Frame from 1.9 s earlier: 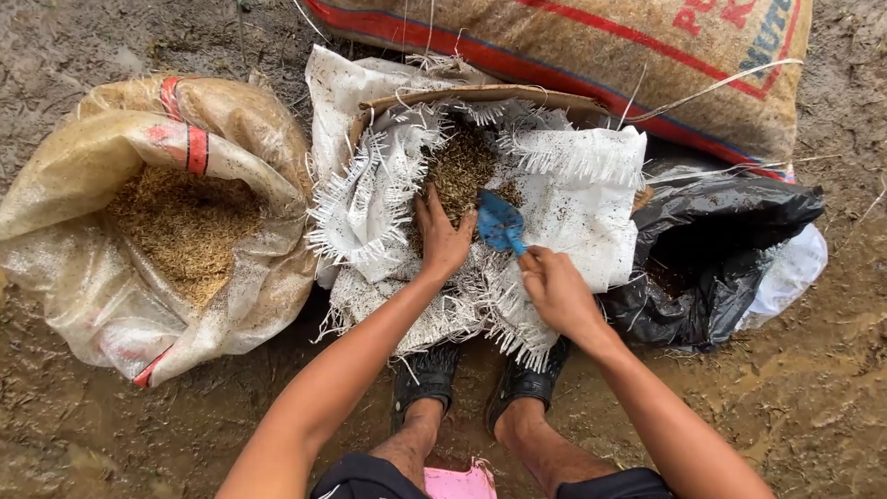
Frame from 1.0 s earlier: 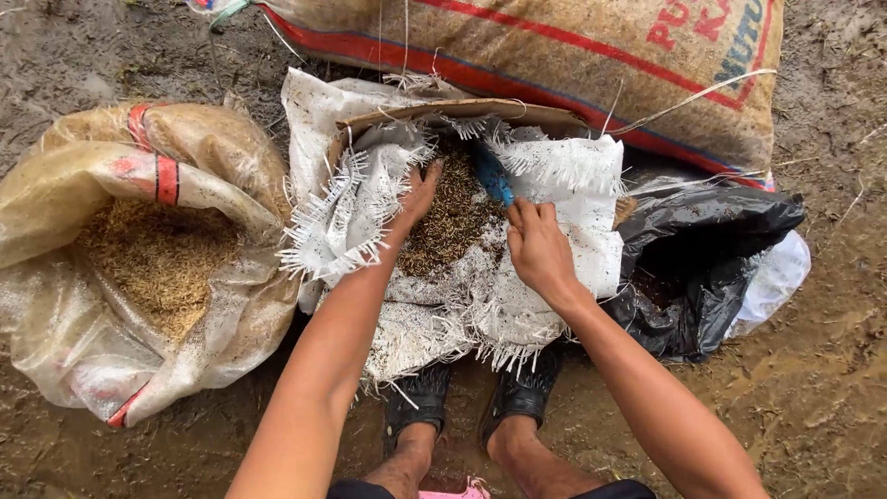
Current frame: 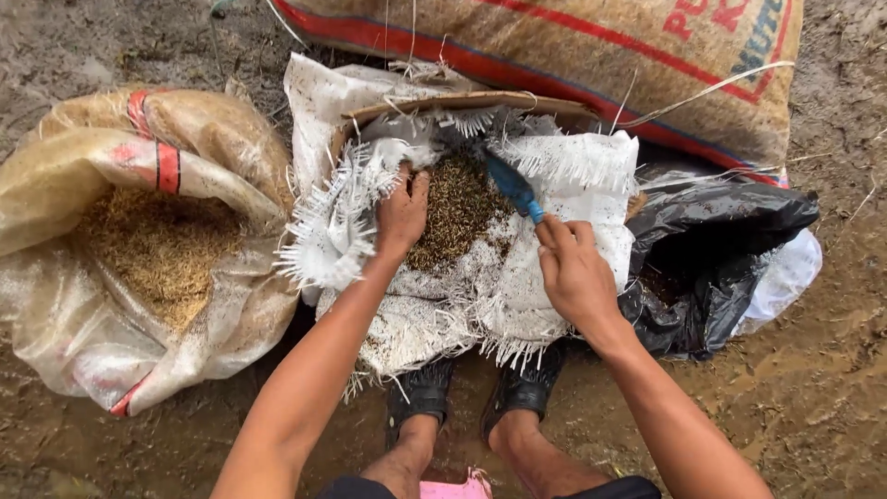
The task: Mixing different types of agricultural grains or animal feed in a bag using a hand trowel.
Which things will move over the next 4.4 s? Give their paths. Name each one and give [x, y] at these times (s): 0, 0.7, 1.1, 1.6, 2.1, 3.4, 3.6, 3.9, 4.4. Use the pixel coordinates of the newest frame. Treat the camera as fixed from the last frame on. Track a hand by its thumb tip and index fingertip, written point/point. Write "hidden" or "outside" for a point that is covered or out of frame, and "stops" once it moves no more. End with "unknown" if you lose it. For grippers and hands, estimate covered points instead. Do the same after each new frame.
blue hand trowel with wooden handle: [524, 200] [507, 213] [494, 237] [506, 203] [494, 224] [496, 180] [499, 184] [519, 210] [498, 221]
dark grain and husk mixture: [456, 208] [458, 211] [452, 188] [456, 209] [453, 208] [454, 215] [452, 216] [453, 218] [463, 212]
left hand: [425, 174]/[408, 168] [428, 184]/[436, 172] [462, 210]/[423, 189] [431, 188]/[434, 179] [438, 178]/[419, 181] [439, 171]/[433, 161] [440, 164]/[436, 158] [450, 173]/[443, 182] [443, 170]/[442, 163]
right hand: [542, 250]/[544, 220] [534, 270]/[539, 238] [502, 289]/[512, 262] [526, 272]/[530, 233] [512, 276]/[512, 243] [522, 228]/[517, 196] [522, 232]/[515, 203] [537, 265]/[539, 234] [513, 269]/[519, 238]

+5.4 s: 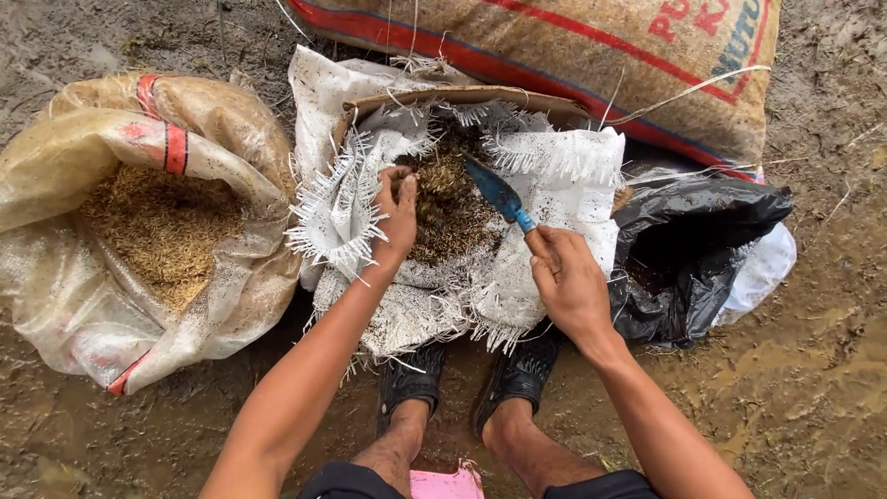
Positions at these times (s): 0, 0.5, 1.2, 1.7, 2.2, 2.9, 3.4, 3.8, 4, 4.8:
blue hand trowel with wooden handle: [511, 208] [485, 234] [493, 175] [504, 200] [493, 208] [479, 203] [488, 186] [499, 219] [498, 213] [510, 200]
dark grain and husk mixture: [446, 205] [446, 182] [451, 212] [447, 210] [453, 210] [457, 212] [449, 208] [455, 202] stops
left hand: [411, 172]/[414, 169] [447, 195]/[417, 186] [453, 151]/[434, 152] [420, 169]/[422, 166] [448, 180]/[437, 162] [446, 170]/[438, 153] [422, 215]/[411, 210] [425, 223]/[439, 181] [445, 163]/[430, 169] [433, 179]/[403, 205]
right hand: [534, 260]/[541, 231] [500, 279]/[504, 256] [501, 218]/[509, 196] [523, 252]/[533, 220] [514, 251]/[519, 226] [498, 230]/[507, 222] [522, 230]/[533, 204] [512, 260]/[522, 250] [505, 251]/[516, 238] [520, 246]/[527, 222]

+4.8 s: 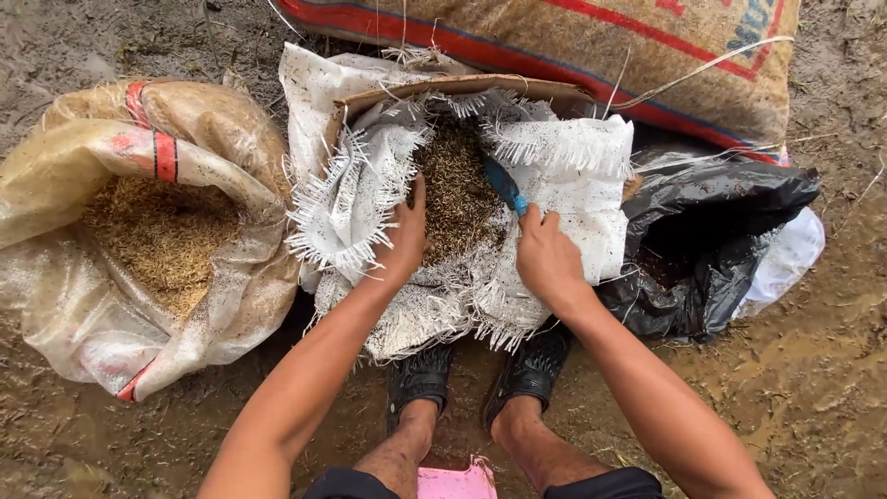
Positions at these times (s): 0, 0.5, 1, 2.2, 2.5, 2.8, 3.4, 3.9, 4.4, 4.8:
blue hand trowel with wooden handle: [511, 194] [501, 170] [488, 216] [507, 236] [501, 212] [502, 238] [546, 228] [545, 227] [539, 223] [508, 187]
dark grain and husk mixture: [455, 191] [455, 195] [453, 207] [454, 176] [447, 179] [453, 172] [448, 182] [454, 162] stops
left hand: [429, 176]/[402, 202] [430, 133]/[431, 146] [440, 190]/[440, 179] [422, 263]/[428, 194] [422, 233]/[422, 180] [412, 260]/[422, 191] [472, 257]/[497, 228] [450, 223]/[480, 210] [439, 214]/[445, 213] [445, 177]/[419, 176]
right hand: [523, 241]/[530, 216] [513, 215]/[520, 189] [508, 260]/[512, 229] [520, 287]/[527, 260] [519, 264]/[527, 234] [520, 286]/[524, 260] [567, 275]/[577, 247] [565, 274]/[576, 244] [559, 271]/[568, 239] [514, 236]/[524, 208]

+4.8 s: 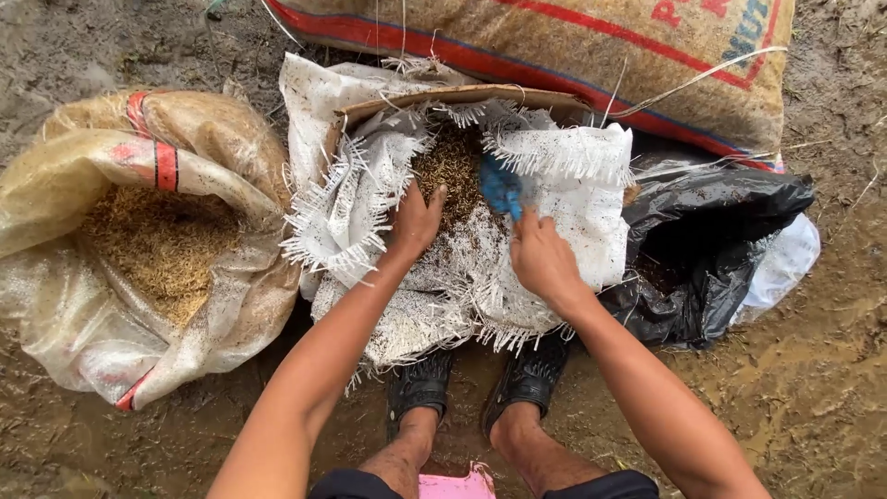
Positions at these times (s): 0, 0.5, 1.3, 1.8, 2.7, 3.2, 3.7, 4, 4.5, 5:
blue hand trowel with wooden handle: [507, 194] [498, 197] [492, 220] [497, 206] [492, 205] [477, 174] [512, 222] [488, 231] [497, 204] [506, 216]
dark grain and husk mixture: [450, 169] [458, 172] [451, 169] [453, 192] [449, 212] [450, 215] [450, 206] [453, 189] [452, 191] [450, 182]
left hand: [444, 184]/[419, 182] [430, 149]/[446, 162] [462, 187]/[424, 174] [422, 169]/[443, 179] [427, 153]/[426, 164] [455, 159]/[450, 165] [437, 196]/[417, 193] [452, 186]/[429, 174] [417, 152]/[433, 173] [444, 256]/[470, 207]
right hand: [513, 243]/[523, 214] [501, 248]/[512, 214] [496, 267]/[505, 233] [508, 270]/[517, 227] [508, 253]/[507, 214] [498, 223]/[493, 187] [521, 274]/[527, 240] [491, 281]/[499, 248] [511, 265]/[519, 221] [516, 275]/[524, 233]

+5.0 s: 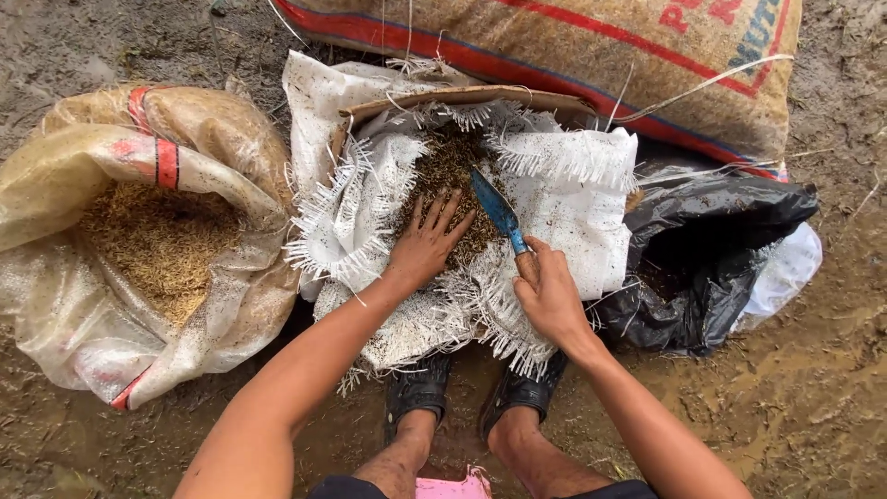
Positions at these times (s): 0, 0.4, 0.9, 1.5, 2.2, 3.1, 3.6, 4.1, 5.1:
blue hand trowel with wooden handle: [507, 223] [513, 217] [488, 224] [499, 210] [490, 203] [498, 212] [511, 214] [491, 186] [499, 232]
dark grain and husk mixture: [452, 187] [465, 205] [455, 185] [452, 204] [456, 222] [459, 195] [459, 193] [459, 220] [453, 202]
left hand: [444, 261]/[472, 213] [441, 214]/[451, 155] [454, 203]/[427, 168] [424, 166]/[436, 178] [455, 163]/[441, 164] [432, 164]/[431, 168] [440, 199]/[425, 187] [479, 158]/[448, 158] [439, 182]/[418, 187]
right hand: [517, 283]/[526, 240] [515, 278]/[527, 238] [486, 276]/[496, 245] [501, 274]/[516, 233] [499, 249]/[504, 211] [498, 271]/[509, 234] [506, 276]/[521, 238] [496, 236]/[505, 199] [497, 287]/[508, 247]

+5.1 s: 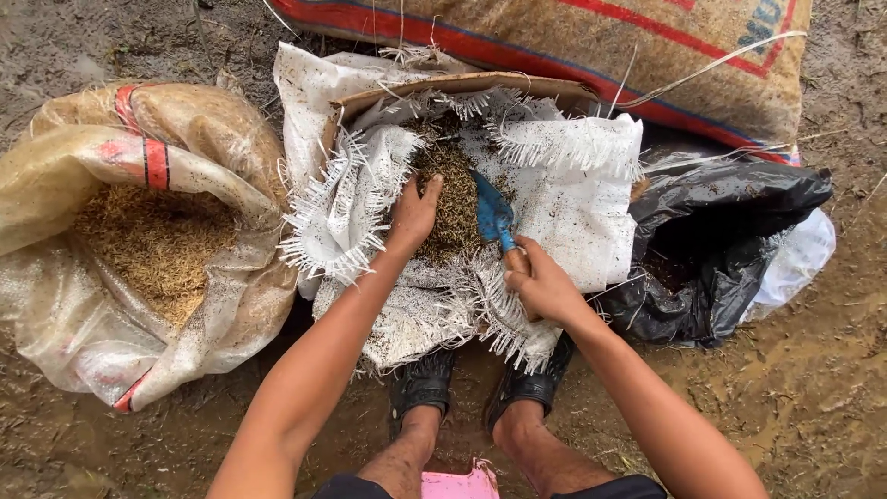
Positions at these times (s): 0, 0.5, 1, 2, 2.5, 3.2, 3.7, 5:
blue hand trowel with wooden handle: [500, 227] [512, 216] [495, 238] [516, 191] [496, 182] [486, 224] [504, 215] [498, 198]
dark grain and husk mixture: [453, 197] [452, 194] [454, 175] [457, 188] [456, 203] [453, 177] [452, 202] [454, 203]
left hand: [438, 176]/[418, 181] [419, 160]/[412, 170] [471, 205]/[425, 189] [422, 159]/[428, 160] [441, 124]/[423, 142] [450, 181]/[423, 180] [424, 166]/[436, 170] [437, 157]/[441, 165]
right hand: [499, 284]/[509, 242] [530, 279]/[532, 230] [494, 298]/[502, 259] [514, 246]/[531, 212] [509, 237]/[512, 202] [494, 279]/[497, 249] [519, 282]/[525, 240] [514, 250]/[516, 214]

